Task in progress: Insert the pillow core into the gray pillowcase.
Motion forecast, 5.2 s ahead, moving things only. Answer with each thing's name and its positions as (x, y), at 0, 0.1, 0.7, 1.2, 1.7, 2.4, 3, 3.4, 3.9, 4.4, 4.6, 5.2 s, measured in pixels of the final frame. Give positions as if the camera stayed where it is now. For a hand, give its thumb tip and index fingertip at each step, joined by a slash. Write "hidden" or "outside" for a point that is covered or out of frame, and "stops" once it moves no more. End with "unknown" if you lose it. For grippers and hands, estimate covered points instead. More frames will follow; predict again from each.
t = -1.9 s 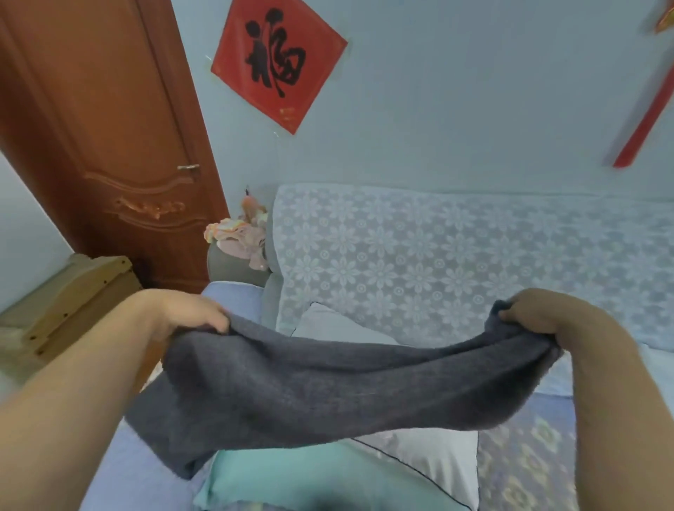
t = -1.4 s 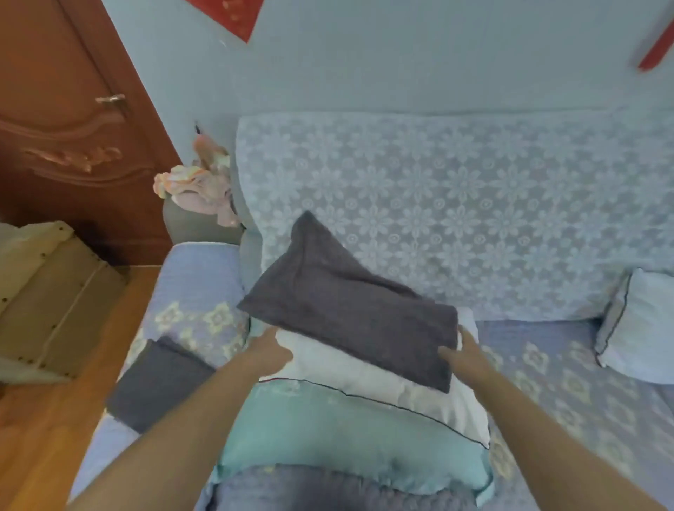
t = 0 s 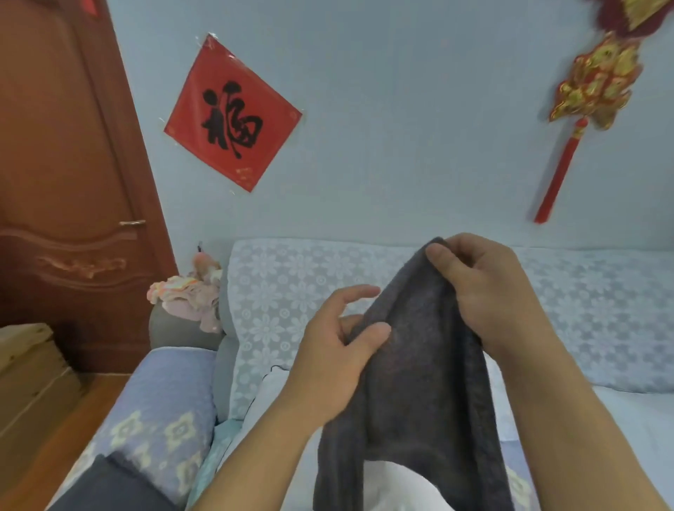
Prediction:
gray zippered pillowcase: (416, 379) (432, 396) (428, 449) (447, 473) (462, 463) (408, 466) (380, 475) (365, 494) outside (365, 477) (381, 357) (346, 483)
left hand: (382, 321)/(384, 298) (380, 334)/(386, 319) (429, 382)/(419, 370) (414, 354)/(410, 372) (418, 305)/(417, 323) (328, 396)/(336, 411) (240, 455)/(243, 469) (304, 446)/(299, 434) outside (200, 328)/(219, 312) (178, 259)/(184, 233) outside
right hand: (426, 245)/(420, 259) (449, 257)/(438, 271) (441, 329)/(428, 335) (426, 323)/(416, 324) (439, 310)/(428, 307) (436, 321)/(436, 333) (388, 385)/(392, 393) (345, 449)/(356, 447) outside (434, 370)/(449, 379) (533, 273)/(526, 282) outside

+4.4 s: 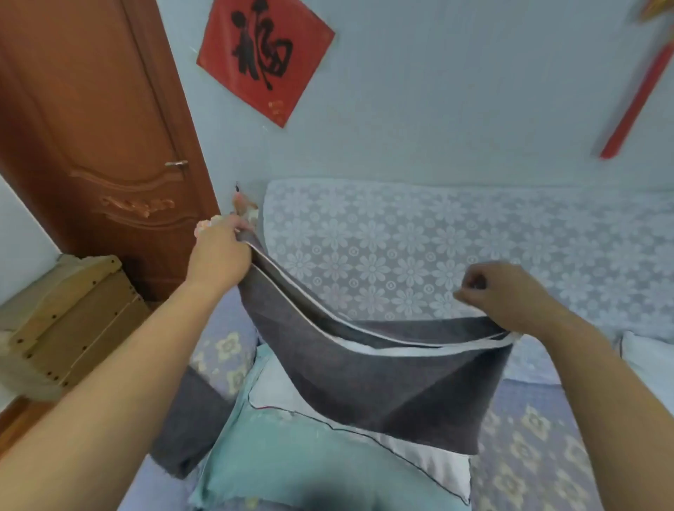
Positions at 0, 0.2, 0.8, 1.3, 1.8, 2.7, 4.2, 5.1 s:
gray zippered pillowcase: (379, 374) (399, 270) (368, 393) (349, 356) (350, 328) (305, 283) (292, 301) (261, 360)
left hand: (234, 241)/(251, 230) (210, 174)/(214, 147) (269, 436)/(269, 414) (281, 382)/(292, 346) (328, 298)/(336, 293) (295, 204)/(307, 207) (291, 249)/(294, 251) (253, 325)/(270, 330)
right hand: (455, 290)/(469, 298) (574, 187)/(566, 199) (434, 465)/(438, 473) (321, 374)/(321, 359) (388, 302)/(367, 276) (359, 213)/(350, 221) (318, 236)/(308, 237) (276, 334)/(267, 330)

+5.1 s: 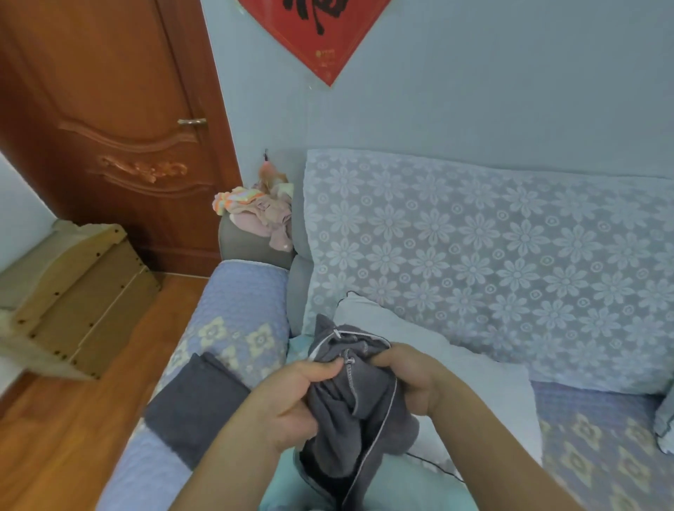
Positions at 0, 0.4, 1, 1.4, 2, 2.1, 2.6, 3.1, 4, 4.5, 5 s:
gray zippered pillowcase: (353, 411) (320, 415) (321, 417) (229, 415) (310, 362) (317, 373) (348, 380) (361, 394) (372, 382) (281, 342) (257, 330)
white pillow core with dark red piping: (463, 385) (463, 385) (383, 374) (419, 395) (449, 439) (450, 455) (445, 471) (431, 467) (447, 474) (485, 388) (465, 323)
left hand: (350, 373)/(361, 371) (294, 371)/(292, 347) (232, 424)/(223, 412) (158, 354)/(132, 349) (298, 322)/(300, 295) (307, 335)/(310, 304) (348, 377)/(386, 318) (379, 361)/(367, 329) (366, 407)/(382, 392) (246, 285)/(254, 263) (244, 254)/(253, 258)
right hand: (363, 372)/(347, 361) (314, 399)/(303, 386) (357, 337)/(381, 325) (400, 325)/(410, 333) (451, 388)/(457, 394) (449, 400)/(453, 407) (433, 407)/(405, 368) (424, 401)/(390, 388) (391, 411)/(380, 387) (486, 309)/(494, 305) (493, 270)/(493, 267)

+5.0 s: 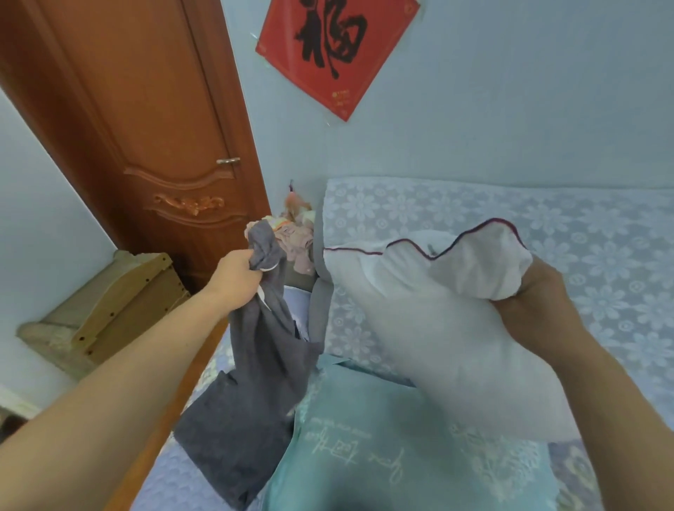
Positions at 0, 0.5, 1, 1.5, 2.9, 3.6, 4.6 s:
gray zippered pillowcase: (269, 342) (321, 394) (361, 409) (344, 397) (389, 394) (428, 332) (371, 336)
white pillow core with dark red piping: (463, 337) (453, 370) (478, 368) (488, 364) (480, 348) (490, 344) (417, 390)
left hand: (258, 272)/(266, 276) (283, 305)/(281, 303) (380, 347)/(388, 330) (335, 337)/(340, 331) (379, 355)/(379, 327) (392, 320)/(404, 312) (310, 314)/(307, 296)
right hand: (486, 283)/(485, 280) (469, 296)/(470, 283) (466, 312)/(470, 258) (408, 330)/(401, 317) (393, 328)/(404, 325) (457, 234)/(455, 245) (469, 256)/(461, 268)

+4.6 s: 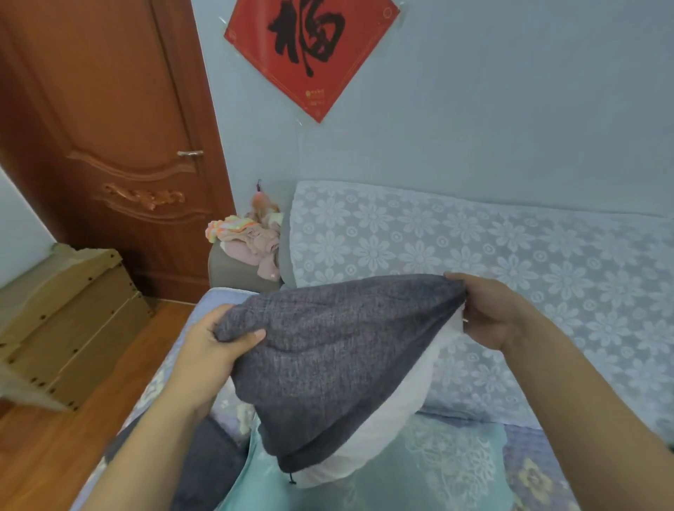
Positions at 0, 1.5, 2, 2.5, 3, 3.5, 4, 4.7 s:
gray zippered pillowcase: (332, 358) (286, 384) (290, 353) (349, 363) (375, 382) (385, 369) (399, 370) (297, 419)
white pillow core with dark red piping: (379, 421) (357, 410) (371, 415) (462, 403) (462, 463) (472, 454) (470, 469) (378, 398)
left hand: (264, 334)/(261, 313) (341, 302)/(310, 307) (349, 225)/(326, 256) (352, 255)/(355, 277) (289, 298)/(285, 284) (298, 401)/(307, 381) (381, 402)/(344, 375) (346, 492)/(319, 466)
right hand: (439, 274)/(430, 286) (379, 300)/(360, 300) (374, 330)/(356, 333) (405, 259)/(397, 274) (447, 308)/(437, 324) (485, 287)/(461, 299) (500, 320)/(475, 324) (370, 446)/(374, 436)

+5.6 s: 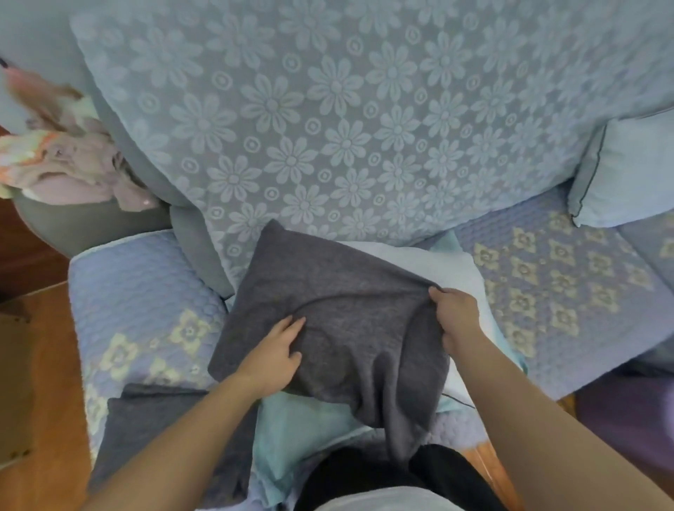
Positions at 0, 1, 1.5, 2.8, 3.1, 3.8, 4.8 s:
gray zippered pillowcase: (342, 327) (306, 328) (268, 322) (296, 373) (297, 384) (308, 369) (315, 366)
white pillow core with dark red piping: (432, 274) (432, 274) (432, 274) (375, 306) (378, 302) (384, 294) (391, 295)
left hand: (301, 349)/(303, 316) (231, 254)/(222, 264) (352, 410)/(337, 387) (287, 337)/(289, 345) (314, 374)/(319, 379) (347, 340)/(327, 344) (346, 335)/(346, 335)
right hand: (426, 289)/(422, 297) (408, 323)/(403, 349) (372, 407)/(366, 395) (347, 368)/(347, 372) (358, 350)/(358, 357) (352, 348)/(341, 345) (360, 347)/(350, 341)

